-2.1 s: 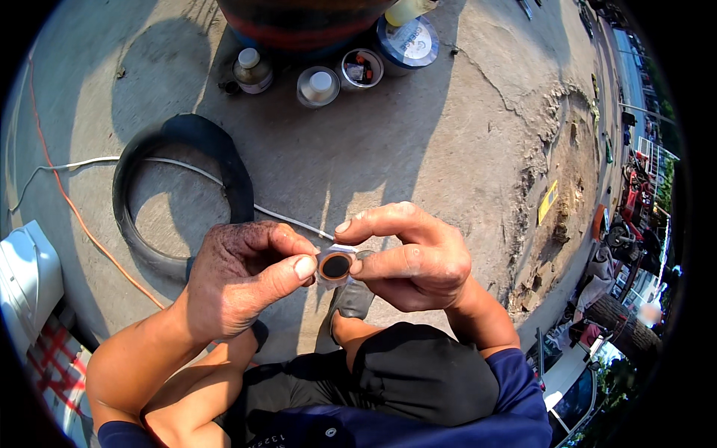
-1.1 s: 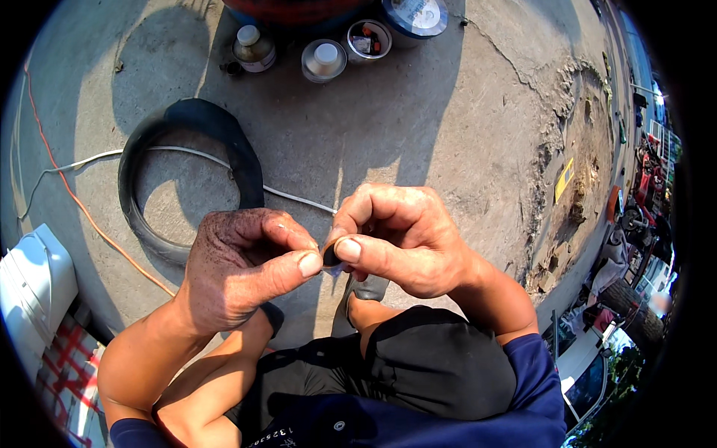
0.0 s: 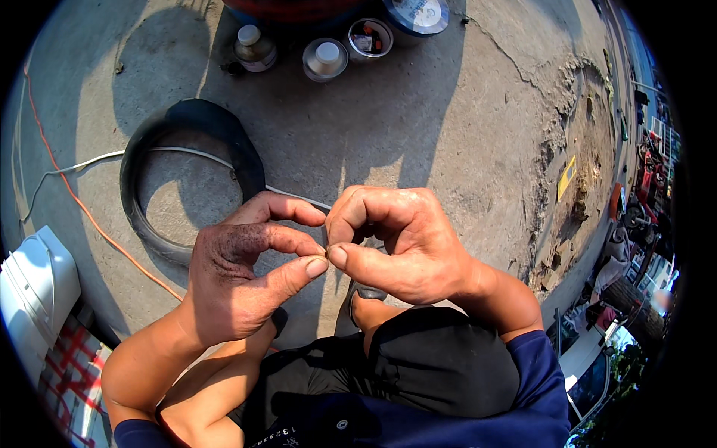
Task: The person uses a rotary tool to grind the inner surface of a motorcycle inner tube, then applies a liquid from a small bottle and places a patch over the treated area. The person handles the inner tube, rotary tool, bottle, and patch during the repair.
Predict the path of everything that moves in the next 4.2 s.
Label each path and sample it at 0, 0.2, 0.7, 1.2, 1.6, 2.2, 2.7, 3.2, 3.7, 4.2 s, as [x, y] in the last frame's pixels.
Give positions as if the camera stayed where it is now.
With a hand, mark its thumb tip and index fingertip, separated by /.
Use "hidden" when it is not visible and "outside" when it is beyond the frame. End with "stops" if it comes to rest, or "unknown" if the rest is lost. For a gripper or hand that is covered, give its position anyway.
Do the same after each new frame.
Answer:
round black and orange repair patch: [326, 241] [327, 250] [325, 237] [315, 222] [315, 228] [314, 228] [316, 232] [324, 243] [327, 241] [367, 194]
silver foil patch backing: hidden [326, 253] [323, 240] [309, 218] [308, 223] [308, 224] [311, 229] [319, 242] [314, 241] [332, 250]
left hand: [321, 270]/[320, 257] [319, 265]/[322, 256] [315, 254]/[318, 248] [302, 241]/[303, 233] [308, 250]/[310, 238] [309, 247]/[310, 239] [315, 254]/[311, 242] [311, 251]/[313, 248] [298, 243]/[306, 238] [320, 249]/[322, 255]
right hand: [337, 255]/[343, 254] [338, 253]/[344, 252] [334, 241]/[337, 239] [326, 245]/[325, 226] [328, 238]/[326, 231] [329, 242]/[337, 231] [331, 240]/[346, 232] [331, 249]/[335, 245] [337, 239]/[333, 241] [386, 199]/[384, 199]

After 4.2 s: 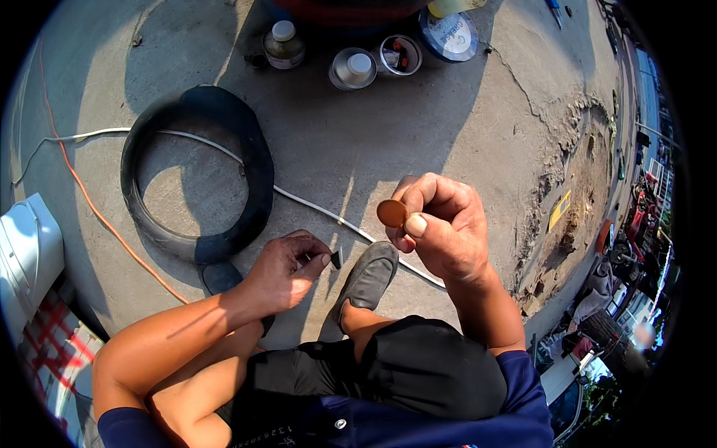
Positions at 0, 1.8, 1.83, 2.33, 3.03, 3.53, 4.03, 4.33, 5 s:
black rubber inner tube: [250, 137] [247, 131] [245, 133] [177, 139] [15, 182] [78, 202] [51, 219] [55, 227] [43, 242]
round black and orange repair patch: [391, 213] [334, 199] [332, 199] [288, 214] [132, 317] outside [170, 426] [151, 394] [158, 390]
silver foil patch backing: [336, 259] [276, 291] stops
left hand: [325, 256]/[325, 262] [257, 200]/[257, 190] [256, 201]/[256, 191] [205, 236]/[213, 215] [208, 372]/[205, 315] [252, 428]/[204, 353] [224, 442]/[186, 389] [212, 419]/[207, 369] [215, 426]/[205, 376]
right hand: [410, 220]/[406, 219] [348, 202]/[348, 204] [347, 202]/[347, 204] [304, 224]/[312, 217] [188, 360]/[163, 341] outside [185, 440]/[168, 439] [163, 414]/[157, 404] [213, 432]/[146, 416]

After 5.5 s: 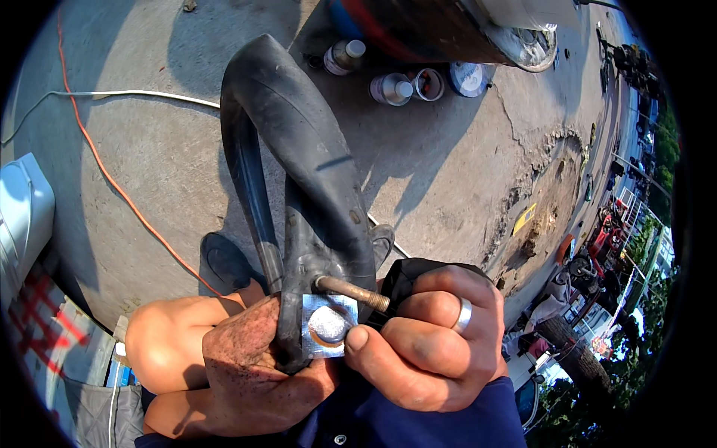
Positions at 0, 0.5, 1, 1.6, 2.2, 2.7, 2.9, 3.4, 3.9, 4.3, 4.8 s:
black rubber inner tube: [326, 185] [328, 184] [327, 187] [324, 187] [338, 188] [338, 185] [337, 183] [331, 196] [371, 199] [376, 198] [373, 191]
round black and orange repair patch: [328, 325] [350, 321] [327, 322] [324, 314] [326, 308] [327, 307] [327, 306] [315, 298] [337, 300] hidden hidden
left hand: [320, 349]/[287, 318] [314, 355]/[299, 336] [306, 345]/[297, 327] [294, 332]/[291, 321] [317, 360]/[326, 310] [329, 357]/[330, 299] [320, 347]/[331, 297] [294, 281]/[335, 280] [323, 299]/[335, 292] [340, 291]/[346, 286] [340, 292]/[347, 299]
right hand: [343, 341]/[347, 339] [341, 339]/[371, 331] [332, 339]/[352, 332] [366, 340]/[362, 309] [357, 339]/[349, 313] [379, 343]/[351, 316] [361, 338]/[347, 321] [374, 298]/[387, 283] [370, 289]/[356, 261] [360, 306]/[352, 278] [361, 302]/[355, 293]

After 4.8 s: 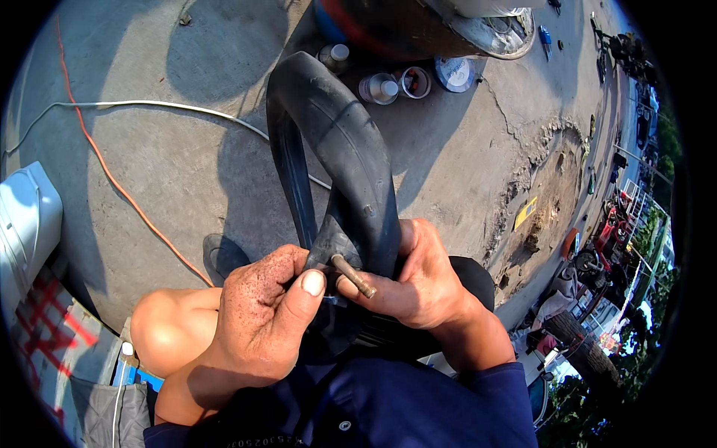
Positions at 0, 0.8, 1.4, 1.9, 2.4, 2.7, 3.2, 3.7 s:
black rubber inner tube: [356, 179] [322, 180] [328, 191] [326, 187] [340, 188] [330, 209] [373, 203] [350, 166]
left hand: [326, 271]/[335, 281] [277, 246]/[288, 245] [286, 247]/[299, 243] [281, 236]/[291, 230] [285, 253]/[297, 245] [311, 274]/[318, 261] [351, 297]/[355, 290] [338, 273]/[339, 271]
right hand: [348, 282]/[342, 275] [332, 283]/[333, 254] [328, 267]/[349, 256] [342, 275]/[346, 255] [343, 291]/[340, 276] [353, 290]/[346, 286] [365, 296]/[353, 276] [355, 288]/[342, 258]

